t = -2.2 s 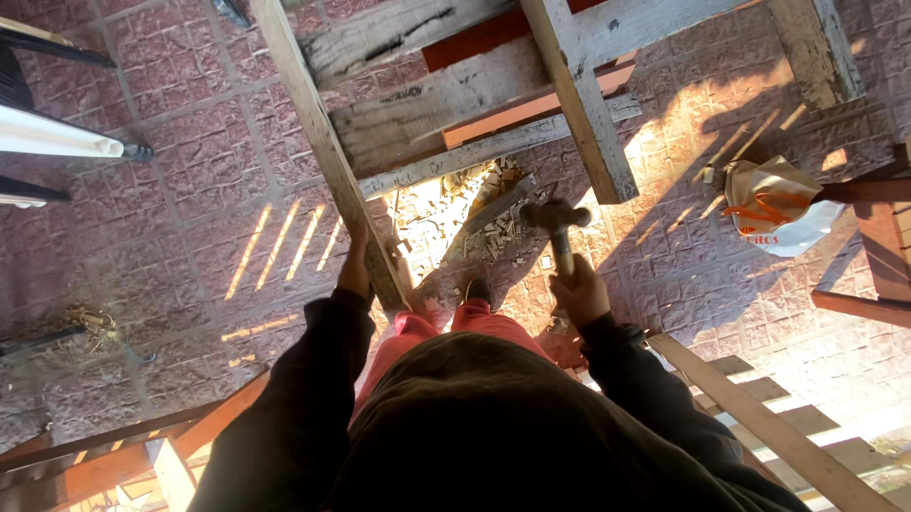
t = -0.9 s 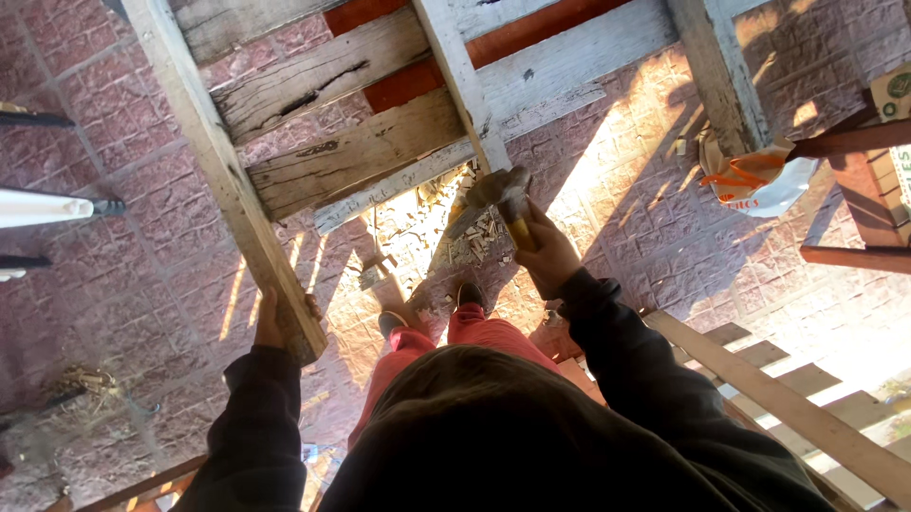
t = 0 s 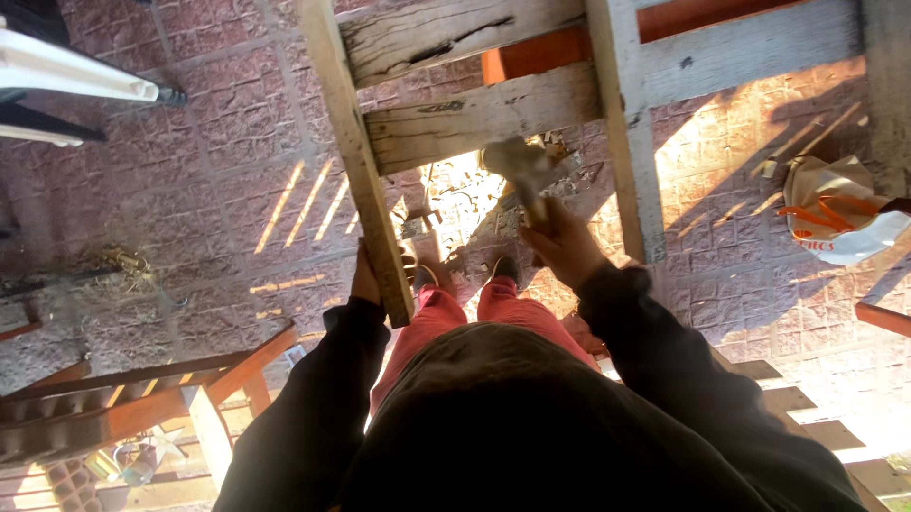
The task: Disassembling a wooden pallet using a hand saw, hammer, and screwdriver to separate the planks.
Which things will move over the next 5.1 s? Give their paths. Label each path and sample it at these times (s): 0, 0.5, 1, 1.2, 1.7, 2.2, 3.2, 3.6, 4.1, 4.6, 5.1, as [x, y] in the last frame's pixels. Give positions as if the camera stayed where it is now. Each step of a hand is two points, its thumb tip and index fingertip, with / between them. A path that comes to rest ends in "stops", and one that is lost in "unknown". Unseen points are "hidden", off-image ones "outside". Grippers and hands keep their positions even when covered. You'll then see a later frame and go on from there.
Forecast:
ball-peen hammer with yellow handle: [527, 185] [406, 181] [414, 162] [428, 119] [421, 179] [403, 153] [404, 114] [388, 86] [397, 129] [389, 129] [402, 146]
weathered white wooden pallet: [612, 71] [599, 92] [599, 92] [599, 91] [601, 90] [597, 94] [605, 76] [607, 73] [608, 73] [600, 80] [603, 85]
left hand: [357, 243]/[400, 248] [383, 236]/[404, 238] [402, 235]/[408, 242] [395, 236]/[408, 238] [409, 239]/[417, 246] [399, 236]/[408, 245] [404, 238]/[407, 245] [401, 240]/[407, 251] stops
right hand: [514, 236]/[530, 229] [414, 220]/[427, 210] [422, 209]/[433, 199] [427, 173]/[430, 157] [424, 225]/[438, 211] [412, 194]/[422, 182] [402, 177]/[415, 153] [391, 153]/[402, 128] [400, 186]/[414, 172] [397, 174]/[409, 163] [405, 186]/[418, 173]

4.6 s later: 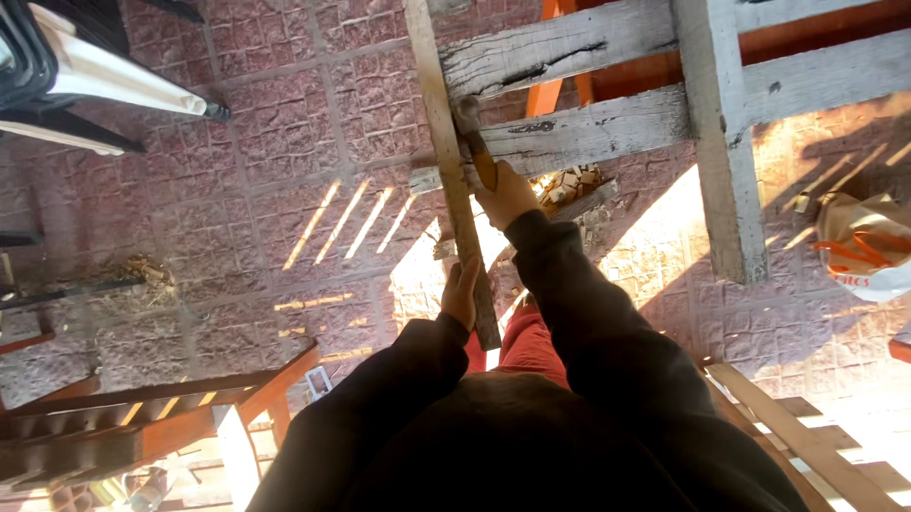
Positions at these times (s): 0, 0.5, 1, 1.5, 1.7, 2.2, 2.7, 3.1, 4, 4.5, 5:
ball-peen hammer with yellow handle: [475, 142] [492, 159] [486, 141] [594, 119] [512, 187] [511, 159] [561, 106] [471, 164] [523, 75] [472, 162] [570, 205]
weathered white wooden pallet: [707, 100] [707, 105] [704, 108] [714, 123] [715, 113] [710, 110] [708, 104] [691, 87] [699, 95] [688, 92] [695, 102]
left hand: [487, 254]/[484, 264] [484, 259]/[483, 272] [486, 257]/[475, 261] [477, 262]/[483, 272] [475, 255]/[475, 271] [487, 256]/[481, 269] [470, 268]/[478, 271] [475, 256]/[482, 255] [466, 264]/[472, 269] [468, 254]/[470, 264] [459, 266]/[465, 269]
right hand: [481, 187]/[490, 177] [492, 198]/[504, 186] [482, 194]/[494, 180] [549, 160]/[561, 157] [507, 231]/[517, 219] [497, 209]/[512, 182] [530, 164]/[548, 144] [491, 214]/[499, 202] [498, 146]/[517, 118] [473, 209]/[485, 186] [555, 250]/[569, 233]

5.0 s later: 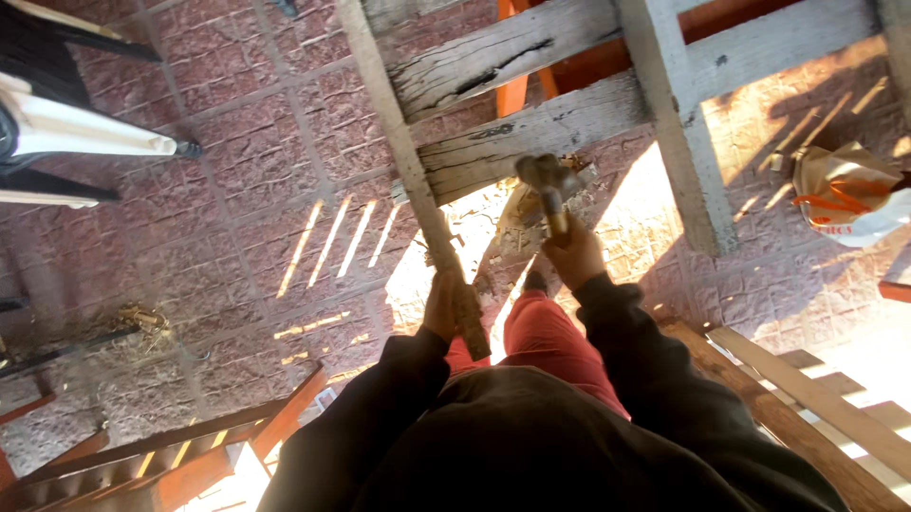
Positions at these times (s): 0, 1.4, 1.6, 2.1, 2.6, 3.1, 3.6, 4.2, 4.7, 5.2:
ball-peen hammer with yellow handle: [551, 198] [659, 176] [627, 169] [507, 172] [499, 123] [515, 173] [608, 187] [640, 179] [638, 166] [627, 176]
weathered white wooden pallet: [658, 82] [653, 91] [646, 86] [629, 90] [547, 133] [634, 104] [674, 86] [679, 93] [674, 87] [670, 89]
left hand: [451, 273]/[457, 274] [354, 202]/[377, 200] [380, 146]/[389, 146] [398, 155]/[399, 140] [403, 137]/[404, 121] [288, 221]/[277, 208] [409, 239]/[395, 219] [422, 264]/[417, 259] [414, 273]/[439, 277] [417, 269]/[444, 279]
right hand: [543, 244]/[553, 225] [658, 221]/[666, 219] [618, 216]/[626, 209] [507, 218]/[516, 200] [477, 173]/[481, 160] [488, 214]/[493, 205] [588, 231]/[606, 219] [619, 214]/[635, 212] [615, 195]/[633, 200] [609, 199]/[625, 187]

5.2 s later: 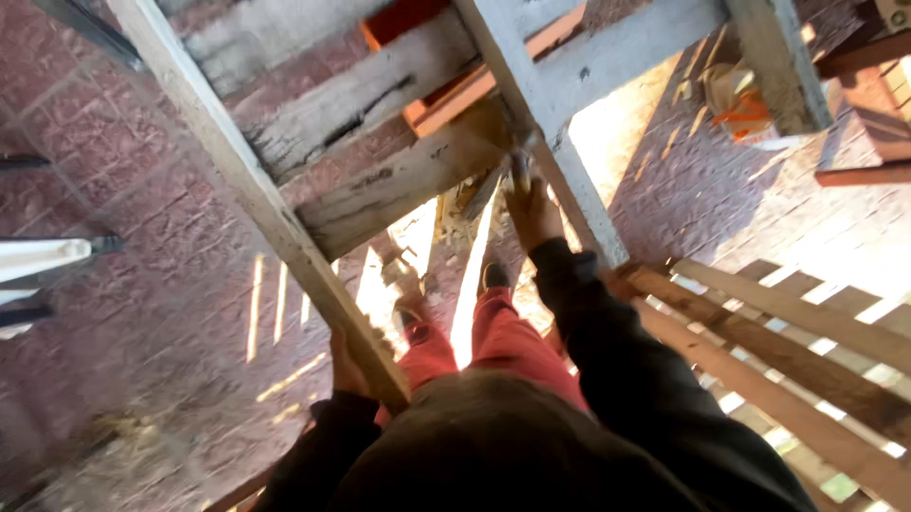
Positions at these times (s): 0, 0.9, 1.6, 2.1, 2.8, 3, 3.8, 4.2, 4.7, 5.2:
ball-peen hammer with yellow handle: [520, 166] [650, 75] [512, 132] [584, 42] [528, 132] [527, 127] [523, 117] [539, 108] [647, 90] [539, 137]
weathered white wooden pallet: [515, 82] [510, 82] [504, 53] [517, 71] [521, 86] [519, 85] [520, 68] [515, 75] [519, 98] [521, 88]
left hand: [345, 319]/[379, 318] [348, 326]/[378, 323] [356, 323]/[386, 318] [359, 323]/[391, 323] [360, 318]/[394, 319] [362, 319]/[394, 317] stops
right hand: [510, 194]/[521, 178] [577, 101]/[574, 127] [504, 166]/[523, 169] [548, 98]/[572, 90] [509, 170]/[537, 169] [519, 161]/[542, 167] [515, 150]/[533, 150] [530, 149]/[550, 150] [608, 118]/[626, 73] [519, 166]/[542, 171]

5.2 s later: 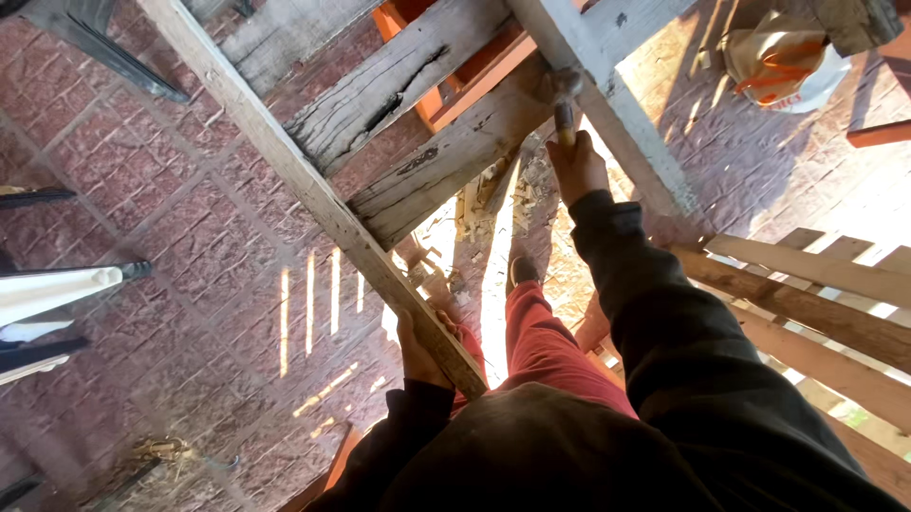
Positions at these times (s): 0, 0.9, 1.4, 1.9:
ball-peen hammer with yellow handle: [565, 111] [589, 107] [624, 56] [592, 88]
weathered white wooden pallet: [555, 50] [559, 43] [541, 48] [534, 71]
left hand: [401, 308]/[434, 307] [381, 319]/[419, 306] [545, 271]/[543, 268] [611, 175]/[606, 182]
right hand: [546, 143]/[570, 147] [572, 149]/[580, 143] [643, 110]/[644, 87] [613, 131]/[616, 113]

